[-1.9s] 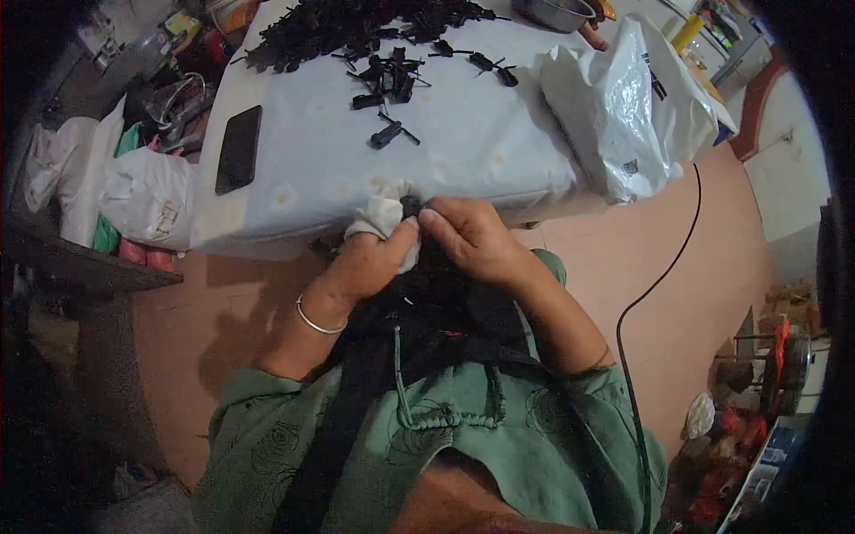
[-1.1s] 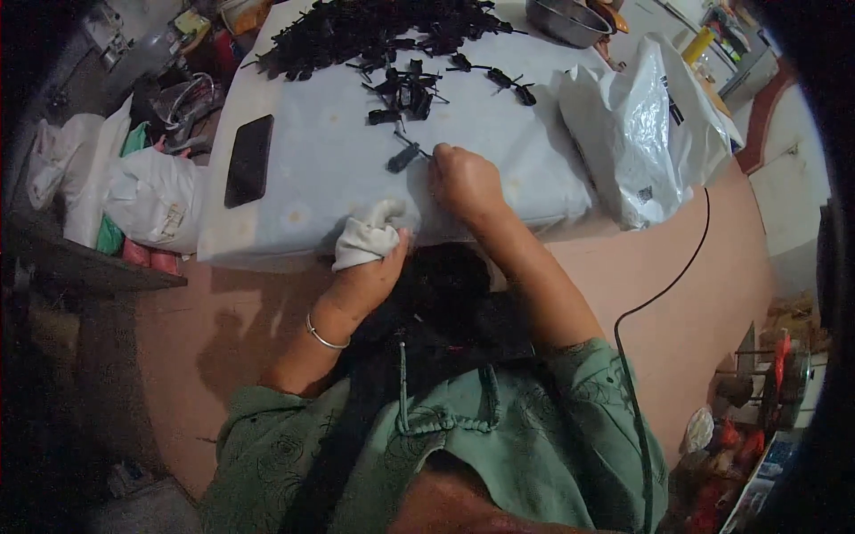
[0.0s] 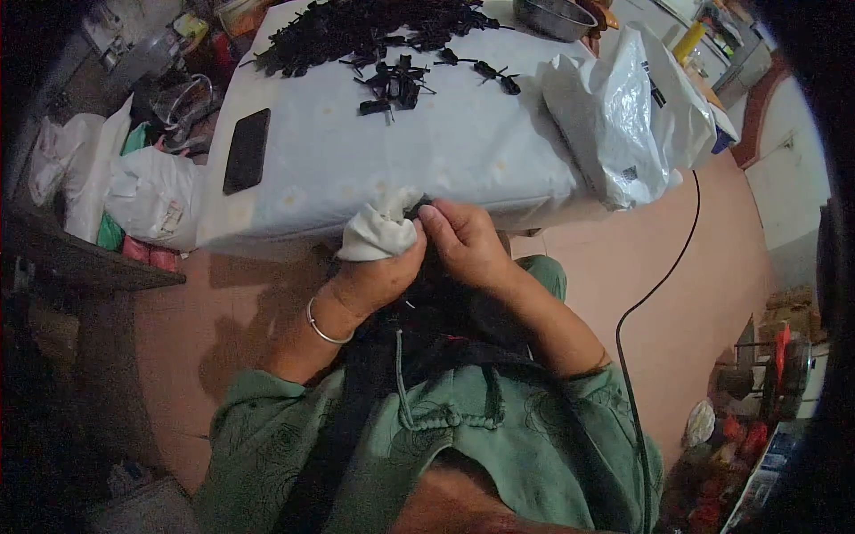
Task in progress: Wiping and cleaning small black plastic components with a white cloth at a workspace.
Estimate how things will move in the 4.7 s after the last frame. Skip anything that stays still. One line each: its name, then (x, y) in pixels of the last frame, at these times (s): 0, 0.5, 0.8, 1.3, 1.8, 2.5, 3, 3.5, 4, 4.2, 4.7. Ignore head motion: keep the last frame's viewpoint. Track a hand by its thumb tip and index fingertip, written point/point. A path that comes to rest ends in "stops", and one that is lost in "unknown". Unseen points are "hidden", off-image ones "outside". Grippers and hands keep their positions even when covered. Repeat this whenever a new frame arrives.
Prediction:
white cloth: (378, 230) (371, 223) (383, 235) (369, 214) (382, 219) (391, 234) (368, 60) (381, 121) (347, 179) (360, 194) (382, 219)
small black plastic component: (418, 207) (414, 204) (418, 215) (399, 197) (412, 210) (425, 219) hidden hidden hidden hidden hidden
small bunch of black plastic components: (393, 84) (393, 84) (393, 84) (393, 84) (393, 84) (393, 84) (394, 93) (449, 123) hidden hidden hidden
small black plastic component: hidden hidden hidden hidden hidden hidden hidden hidden (465, 129) (461, 123) (437, 219)
left hand: (416, 224)/(416, 209) (412, 218)/(411, 203) (418, 229)/(419, 212) (403, 207)/(404, 194) (410, 220)/(414, 205) (424, 242)/(430, 209) (388, 70)/(389, 63) (424, 127)/(427, 111) (380, 169)/(387, 160) (387, 188)/(396, 180) (422, 226)/(433, 211)
right hand: (420, 210)/(426, 225) (423, 213)/(422, 235) (416, 217)/(412, 232) (427, 234)/(431, 228) (424, 223)/(431, 232) (430, 221)/(433, 239) (454, 231)/(470, 242) (498, 163)/(504, 166) (467, 138)/(475, 132) (466, 146)/(471, 144) (429, 264)/(449, 254)

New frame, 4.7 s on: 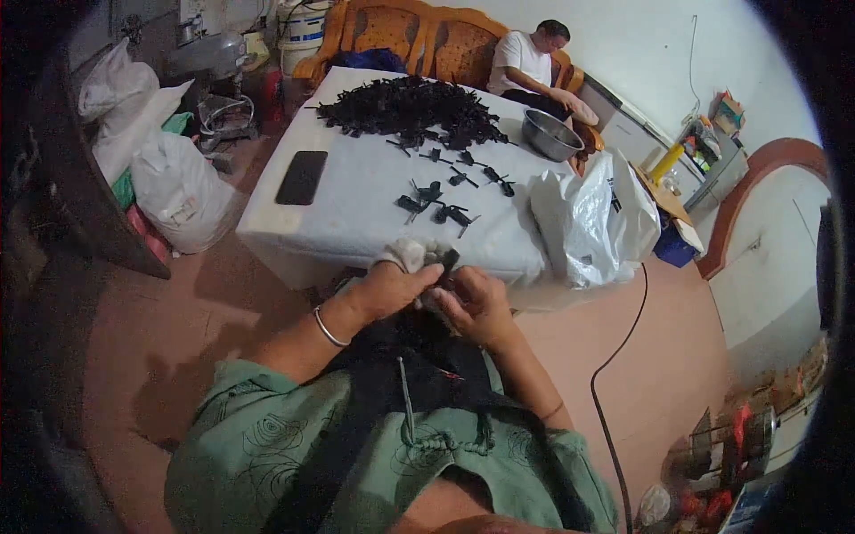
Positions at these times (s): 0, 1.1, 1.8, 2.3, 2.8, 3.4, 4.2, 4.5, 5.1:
white cloth: (409, 255) (388, 280) (393, 272) (403, 272) (408, 274) (403, 253) (408, 265) (412, 275) (412, 272)
small black plastic component: (449, 262) (424, 274) (421, 267) (427, 272) (436, 273) hidden hidden hidden hidden
small black plastic component: (460, 216) (460, 216) (460, 216) (460, 216) (460, 216) (444, 245) (443, 259) (439, 269) (441, 267)
left hand: (437, 266)/(445, 258) (419, 286)/(424, 270) (415, 279)/(424, 259) (424, 285)/(434, 275) (438, 283)/(441, 273) (426, 249)/(431, 248) (439, 269)/(441, 257) (435, 277)/(439, 267) (438, 276)/(440, 266)
right hand: (438, 291)/(453, 287) (425, 280)/(426, 296) (434, 291)/(433, 291) (432, 280)/(435, 294) (449, 270)/(452, 284) (458, 266)/(459, 260) (442, 267)/(443, 279) (436, 272)/(429, 276) (437, 275)/(433, 289)

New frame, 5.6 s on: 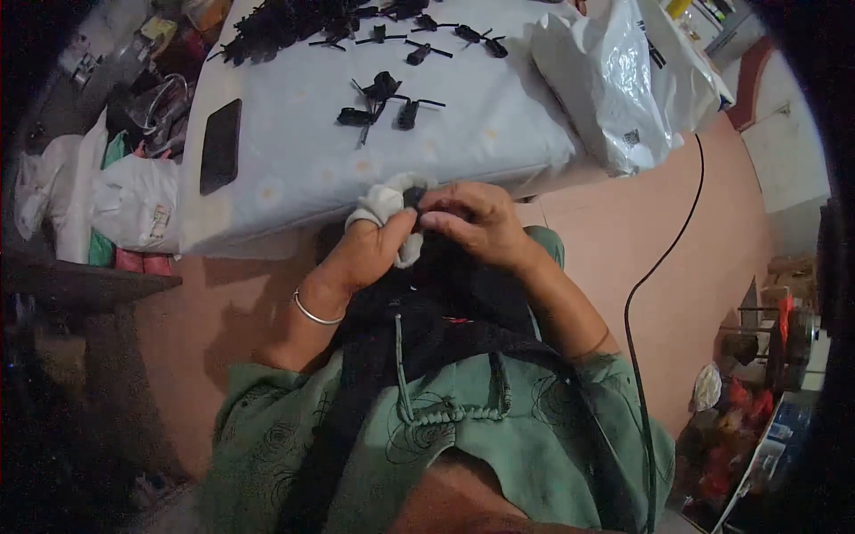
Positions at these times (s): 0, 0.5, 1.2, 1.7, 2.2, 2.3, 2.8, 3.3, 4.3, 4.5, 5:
white cloth: (385, 204) (385, 210) (367, 210) (340, 198) (359, 198) (352, 198) (360, 213) (344, 209) (340, 198) (349, 206) (361, 209)
small black plastic component: (413, 198) (412, 195) (391, 188) hidden hidden hidden hidden hidden hidden hidden hidden
small black plastic component: (407, 115) (407, 115) (407, 115) (444, 124) (410, 196) (394, 181) (397, 188) (384, 189) (367, 179) (375, 186) (384, 194)
left hand: (412, 208)/(421, 187) (418, 213)/(418, 201) (401, 204)/(401, 181) (377, 187)/(381, 174) (404, 202)/(408, 187) (397, 191)/(399, 177) (394, 201)/(396, 178) (391, 201)/(389, 206) (376, 190)/(375, 171) (382, 199)/(385, 175) (395, 215)/(395, 192)
right hand: (429, 217)/(433, 207) (419, 208)/(426, 216) (402, 181)/(417, 195) (439, 139)/(461, 137) (410, 202)/(423, 193) (397, 214)/(411, 199) (404, 195)/(413, 207) (410, 199)/(406, 217) (413, 211)/(412, 212) (410, 212)/(413, 212) (397, 205)/(406, 217)

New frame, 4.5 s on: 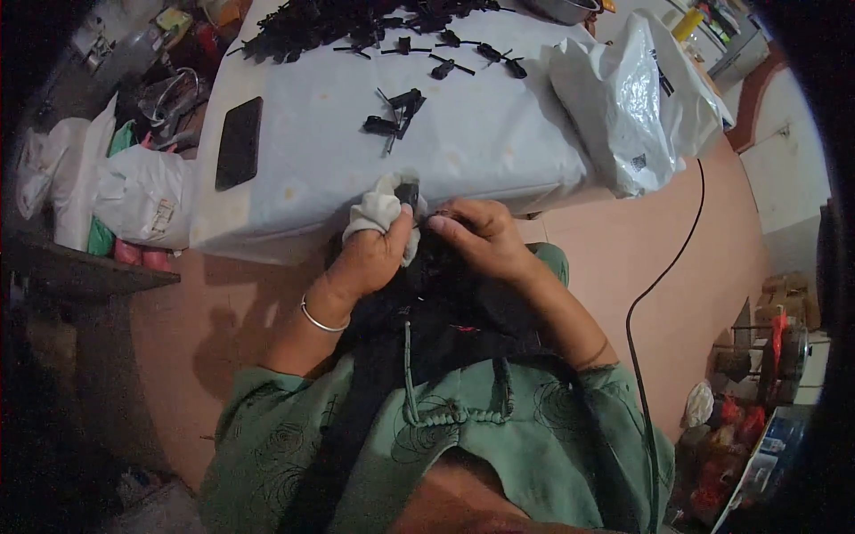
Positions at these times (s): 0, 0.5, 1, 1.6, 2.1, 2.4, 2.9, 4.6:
white cloth: (375, 212) (387, 217) (394, 220) (402, 221) (383, 206) (389, 216) (390, 224) (340, 211)
small black plastic component: (399, 101) (399, 101) (399, 101) (440, 185) (436, 196) (437, 208) (431, 201) hidden
left hand: (409, 208)/(412, 185) (420, 225)/(419, 202) (435, 224)/(435, 200) (413, 183)/(438, 189) (425, 208)/(430, 189) (436, 226)/(436, 201) (430, 217)/(430, 204) (385, 204)/(386, 188)
right hand: (436, 222)/(438, 223) (424, 215)/(430, 227) (433, 122)/(447, 114) (461, 176)/(450, 160) (442, 234)/(454, 207) (442, 201)/(458, 209) (433, 207)/(435, 228) (405, 137)/(404, 127)

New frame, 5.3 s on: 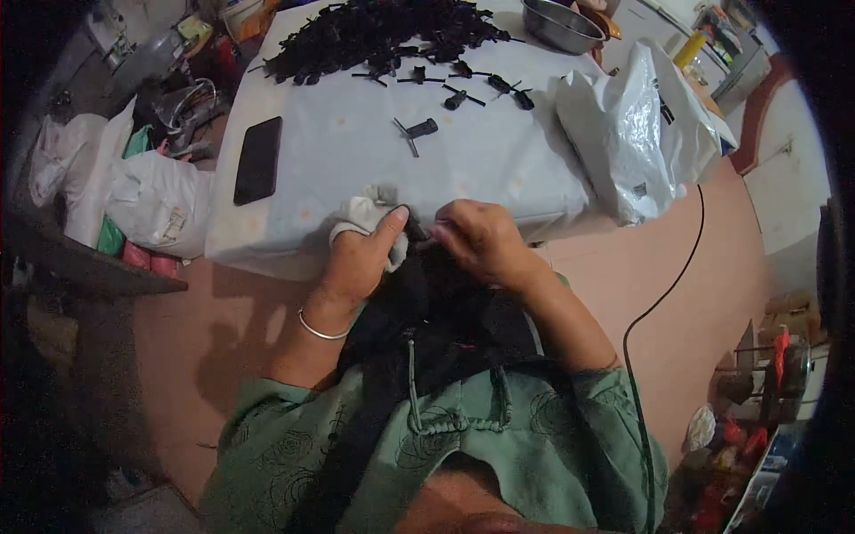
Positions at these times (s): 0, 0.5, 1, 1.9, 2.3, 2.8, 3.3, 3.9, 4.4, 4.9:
white cloth: (363, 219) (396, 225) (382, 233) (394, 243) (375, 220) (388, 228) (391, 238) (374, 229) (352, 216) (394, 232)
small black plastic component: (412, 227) (439, 226) (430, 217) (430, 223) (402, 208) (417, 220) (423, 220) hidden hidden hidden
small black plastic component: (422, 129) (422, 129) (422, 129) (422, 129) (422, 129) (422, 129) (422, 129) (385, 175) (414, 201) (442, 220)
left hand: (400, 210)/(404, 209) (429, 240)/(433, 219) (428, 236)/(429, 213) (427, 236)/(429, 220) (408, 220)/(410, 207) (417, 233)/(425, 209) (423, 238)/(425, 215) (356, 196)/(379, 191) (384, 214)/(391, 213) (431, 235)/(430, 210)
right hand: (436, 230)/(441, 219) (424, 264)/(421, 252) (432, 230)/(449, 238) (428, 224)/(425, 241) (444, 244)/(442, 237) (436, 230)/(442, 244) (430, 211)/(440, 225) (417, 205)/(419, 195) (418, 226)/(436, 217) (441, 226)/(441, 238)

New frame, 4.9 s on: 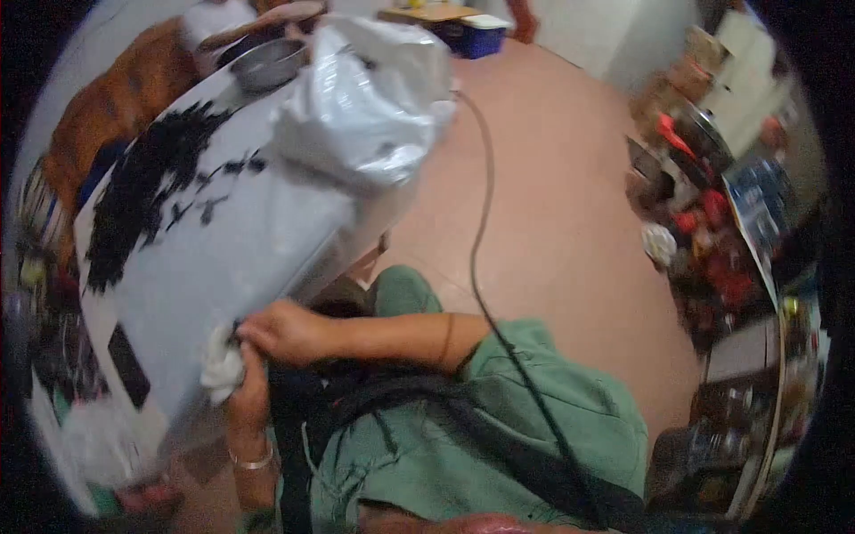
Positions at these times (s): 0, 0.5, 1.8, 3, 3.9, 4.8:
white cloth: (220, 363) (223, 359) (244, 356) (126, 233) (167, 323) (188, 319)
small black plastic component: (238, 330) (220, 335) (253, 334) hidden hidden hidden
large bunch of black plastic components: hidden hidden (105, 242) (156, 242) (199, 232) (199, 232)
small black plastic component: hidden hidden hidden hidden (227, 299) (211, 291)
left hand: (244, 344)/(232, 326) (237, 339)/(243, 331) (264, 346)/(251, 323) (143, 228)/(147, 219) (182, 305)/(178, 294) (205, 302)/(201, 292)
right hand: (242, 333)/(256, 338) (270, 338)/(270, 330) (270, 324)/(285, 323) (289, 236)/(297, 236) (253, 301)/(264, 290) (234, 306)/(249, 315)

